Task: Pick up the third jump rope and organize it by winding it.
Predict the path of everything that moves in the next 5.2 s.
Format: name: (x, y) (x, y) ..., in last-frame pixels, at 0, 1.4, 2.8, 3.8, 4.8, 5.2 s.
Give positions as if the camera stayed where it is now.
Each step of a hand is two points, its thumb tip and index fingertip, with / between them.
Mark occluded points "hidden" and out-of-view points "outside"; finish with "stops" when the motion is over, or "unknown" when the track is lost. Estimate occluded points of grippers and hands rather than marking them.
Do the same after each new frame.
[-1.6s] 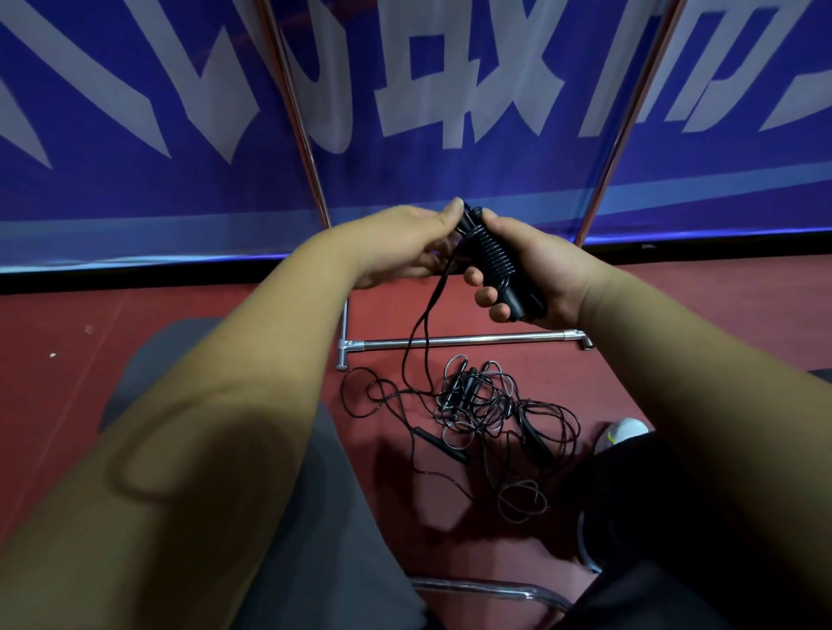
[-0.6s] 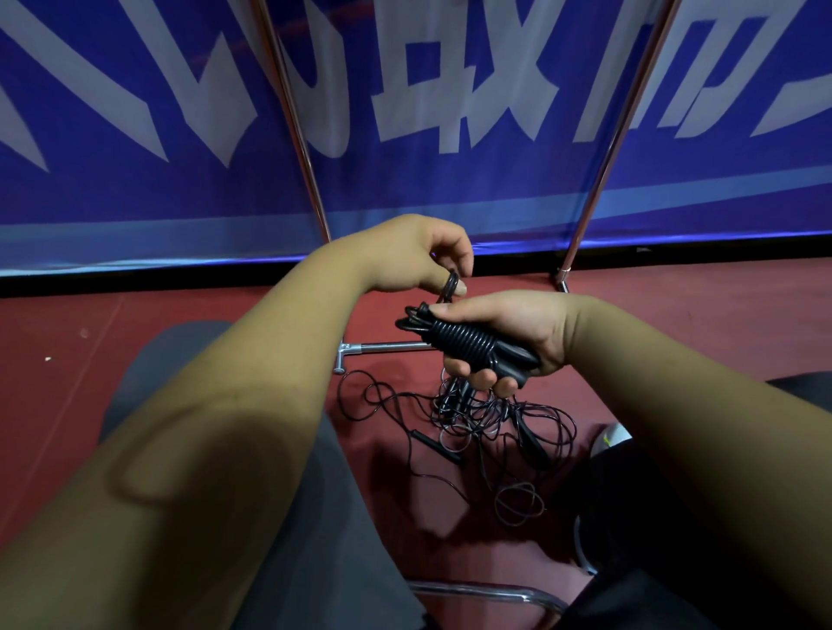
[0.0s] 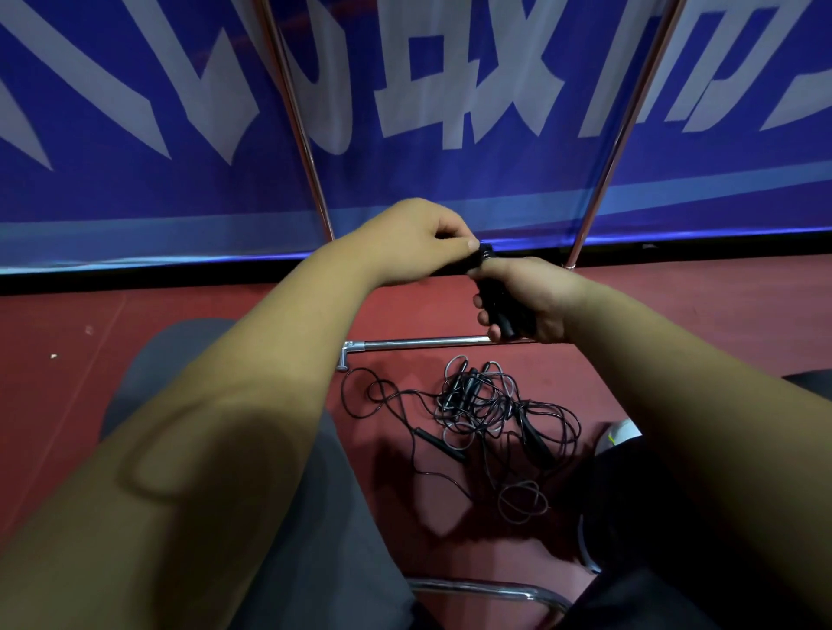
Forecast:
black jump rope: (502, 296) (503, 270) (482, 310) (497, 288) (496, 272) (480, 279)
left hand: (470, 242)/(468, 256) (433, 289)/(445, 293) (451, 305)/(442, 279) (447, 286)/(438, 287) (426, 210)/(425, 213) (426, 188)/(416, 196)
right hand: (467, 274)/(467, 282) (493, 229)/(472, 269) (472, 270)/(457, 293) (482, 248)/(462, 285) (483, 221)/(473, 261) (465, 230)/(457, 268)

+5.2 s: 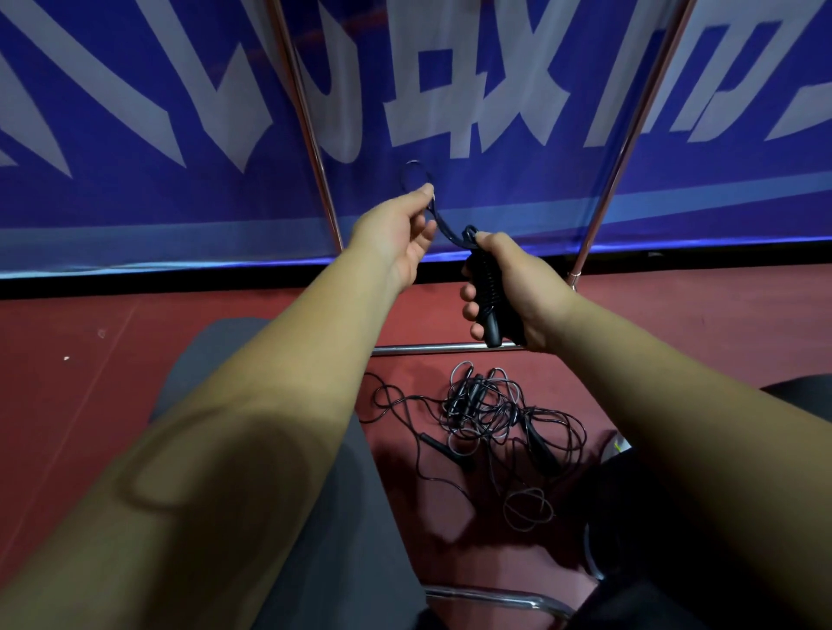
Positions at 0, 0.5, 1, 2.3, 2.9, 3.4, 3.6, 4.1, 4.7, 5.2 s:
black jump rope: (487, 286) (500, 283) (505, 278) (503, 283) (505, 280) (504, 277) (504, 278) (508, 277) (485, 304) (473, 307)
left hand: (435, 197)/(425, 204) (426, 225)/(442, 221) (444, 222)/(453, 229) (455, 234)/(462, 236) (475, 239)/(474, 236) (469, 230)/(472, 224) (491, 211)/(483, 228) (473, 220)/(484, 214) (439, 183)/(441, 178) (467, 200)/(465, 199)
right hand: (472, 238)/(465, 274) (493, 237)/(480, 270) (499, 228)/(482, 264) (489, 232)/(471, 270) (494, 229)/(468, 270) (492, 229)/(470, 262) (491, 226)/(469, 263) (496, 224)/(472, 264) (459, 256)/(459, 293) (470, 267)/(465, 276)

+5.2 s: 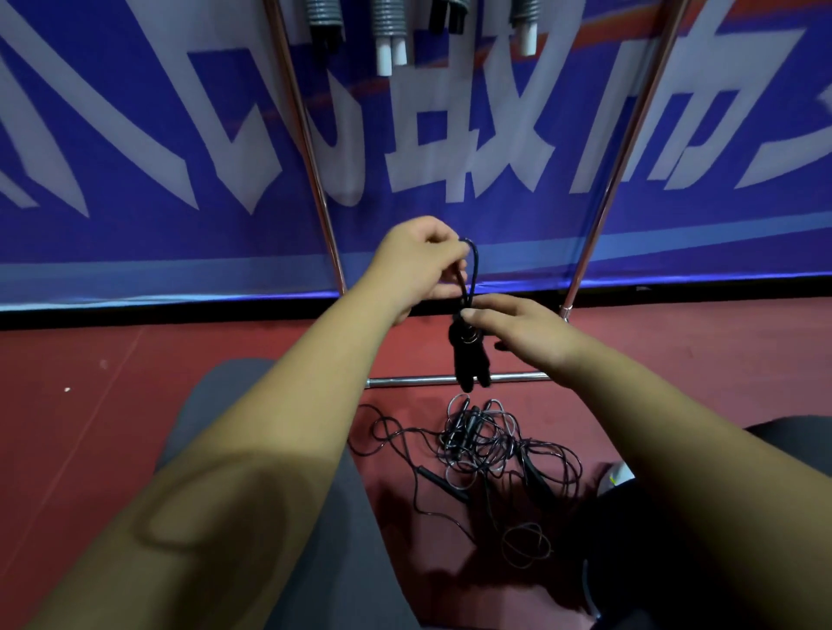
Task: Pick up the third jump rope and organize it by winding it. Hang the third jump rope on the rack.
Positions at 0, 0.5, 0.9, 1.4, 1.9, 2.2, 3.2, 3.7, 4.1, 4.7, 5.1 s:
black jump rope: (468, 344) (582, 154) outside outside outside stops
black jump rope: (508, 459) (508, 459) (508, 459) (508, 459) (508, 459) (508, 459) (477, 442) (489, 371) (509, 317) (500, 295) (507, 315)
left hand: (461, 251)/(459, 250) (518, 89)/(503, 90) outside outside (539, 63)/(562, 64) (497, 260)/(504, 263) (455, 404)/(453, 394) (493, 287)/(499, 282) (542, 87)/(557, 73) (428, 33)/(446, 17) (418, 163)/(439, 155)
right hand: (465, 311)/(460, 318) (534, 137)/(537, 153) outside outside (592, 65)/(584, 81) (522, 268)/(518, 275) (499, 419)/(496, 422) (499, 358)/(486, 349) (478, 273)/(476, 274) (515, 252)/(499, 276) (539, 231)/(549, 267)

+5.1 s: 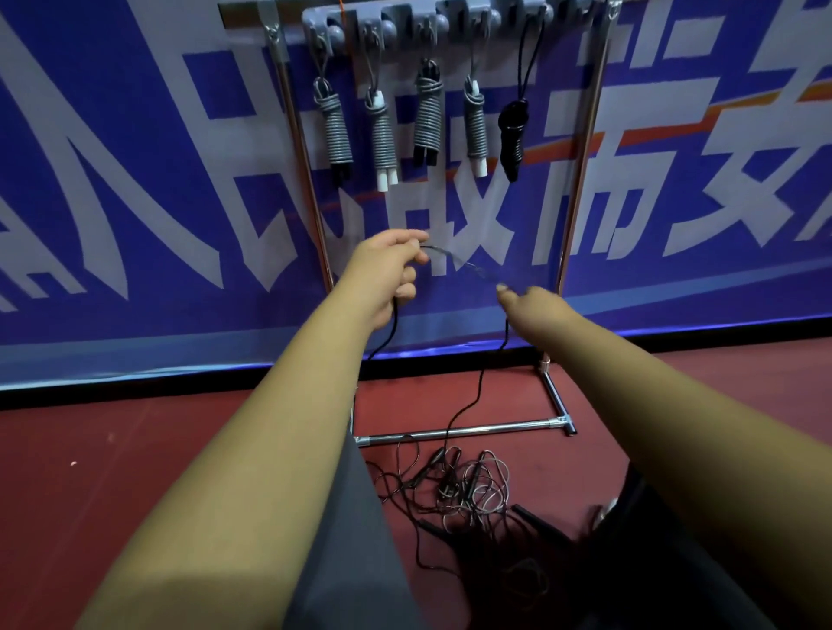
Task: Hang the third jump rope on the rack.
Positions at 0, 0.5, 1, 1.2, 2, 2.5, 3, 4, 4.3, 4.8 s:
black jump rope: (484, 357) (454, 370) (466, 383) (475, 385) (464, 388) (500, 347) (483, 380) (479, 376) (487, 344) (487, 386)
left hand: (410, 249)/(424, 244) (421, 267)/(421, 235) (364, 282)/(357, 274) (361, 292)/(354, 297) (400, 310)/(407, 308) (454, 390)/(470, 395) (429, 316)/(435, 328) (436, 317)/(440, 320) (448, 361)/(466, 354) (445, 317)/(448, 322)
right hand: (499, 292)/(510, 318) (453, 409)/(452, 411) (506, 444)/(504, 451) (500, 417)/(510, 450) (445, 387)/(438, 397) (500, 324)/(493, 325) (466, 377)/(464, 381) (466, 371)/(465, 372) (490, 324)/(486, 329) (478, 392)/(465, 400)

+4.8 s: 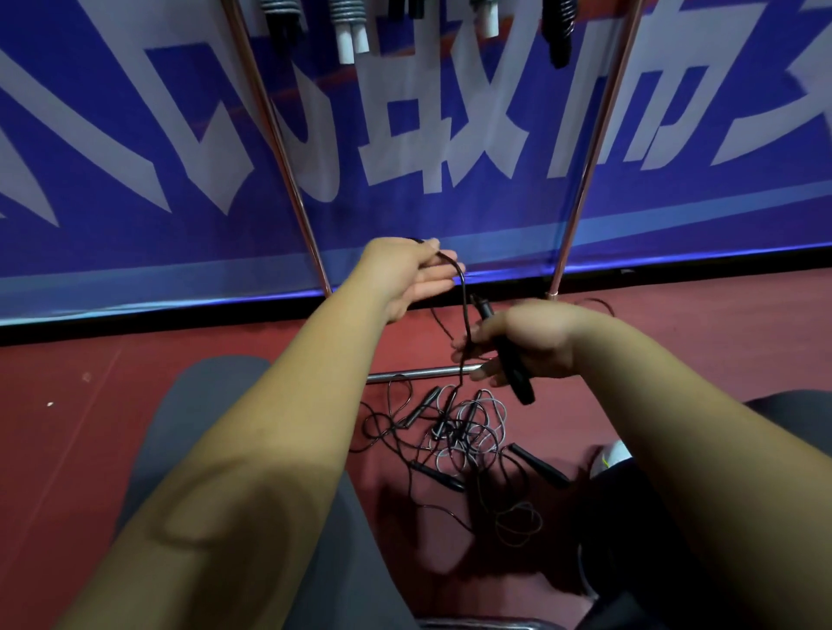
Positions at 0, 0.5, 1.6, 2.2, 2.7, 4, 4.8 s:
black jump rope: (487, 348) (500, 299) (519, 306) (489, 338) (503, 301) (490, 318) (462, 351)
left hand: (435, 247)/(440, 254) (443, 342)/(468, 339) (452, 356)/(453, 362) (418, 238)/(427, 238) (454, 354)/(481, 352) (450, 335)/(461, 337) (401, 269)/(410, 273)
right hand: (475, 343)/(460, 353) (506, 252)/(497, 254) (532, 260)/(530, 262) (475, 319)/(456, 325) (511, 249)/(498, 247) (510, 268)/(498, 269) (454, 326)/(439, 323)

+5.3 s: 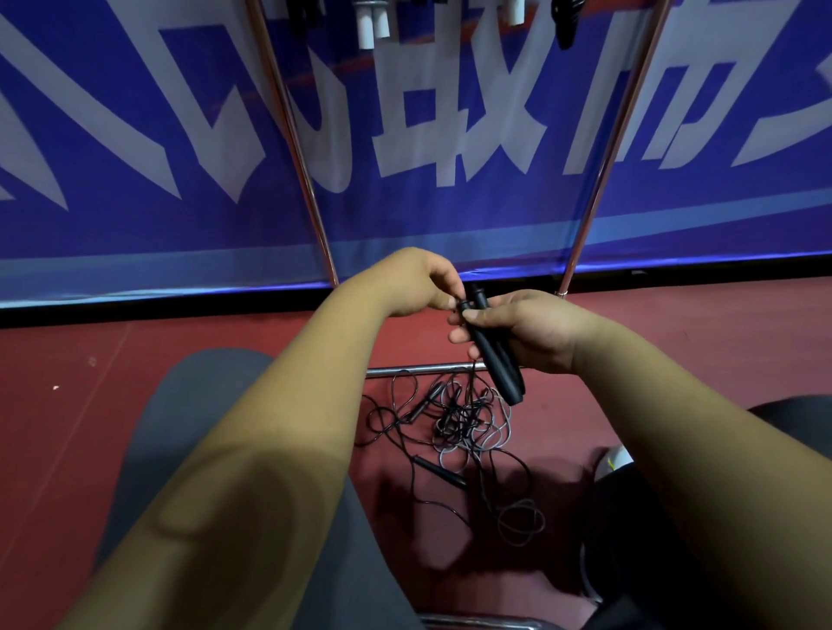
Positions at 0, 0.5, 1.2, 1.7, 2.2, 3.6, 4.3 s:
black jump rope: (491, 348) (487, 347) (479, 305) (476, 307) (476, 305) (480, 282) (475, 289)
left hand: (451, 304)/(459, 296) (453, 298)/(491, 278) (445, 247)/(460, 250) (434, 270)/(472, 252) (436, 268)/(456, 260) (461, 227)/(463, 239) (478, 239)/(475, 241)
right hand: (467, 318)/(453, 325) (465, 318)/(452, 325) (463, 296)/(449, 302) (462, 293)/(447, 303) (460, 291)/(451, 304) (477, 312)/(462, 310) (443, 309)/(450, 286)

